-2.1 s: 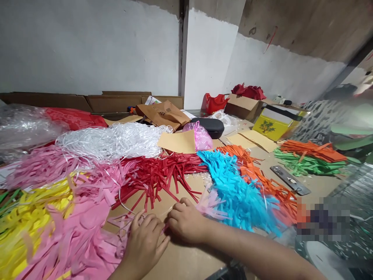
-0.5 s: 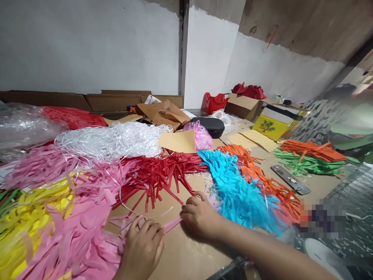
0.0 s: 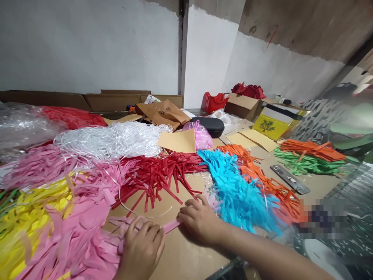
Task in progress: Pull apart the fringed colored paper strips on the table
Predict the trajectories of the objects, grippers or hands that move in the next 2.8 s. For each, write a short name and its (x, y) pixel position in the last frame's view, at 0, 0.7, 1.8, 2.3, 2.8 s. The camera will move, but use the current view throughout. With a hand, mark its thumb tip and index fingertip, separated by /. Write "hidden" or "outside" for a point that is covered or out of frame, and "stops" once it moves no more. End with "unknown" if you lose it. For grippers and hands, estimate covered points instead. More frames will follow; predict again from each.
left hand: (162, 232)/(164, 233) (158, 228)/(159, 233) (161, 226)/(165, 229) (161, 234)/(169, 230) (159, 237)/(162, 241)
right hand: (182, 220)/(180, 219) (184, 222)/(186, 220) (177, 223)/(176, 218) (178, 223)/(178, 222) (183, 226)/(183, 226)

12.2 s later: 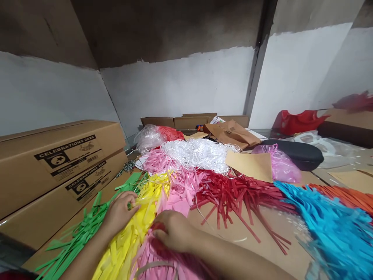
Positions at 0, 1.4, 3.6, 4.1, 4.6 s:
yellow fringed paper sheet: (139, 220) (270, 252) (264, 276) (255, 272) (257, 273)
right hand: (154, 235)/(151, 228) (337, 242)/(324, 235) outside outside outside

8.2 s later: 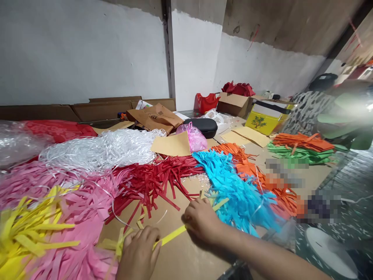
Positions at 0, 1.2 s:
left hand: (155, 242)/(160, 245) (163, 242)/(168, 245)
right hand: (187, 224)/(187, 223) (173, 237)/(176, 236)

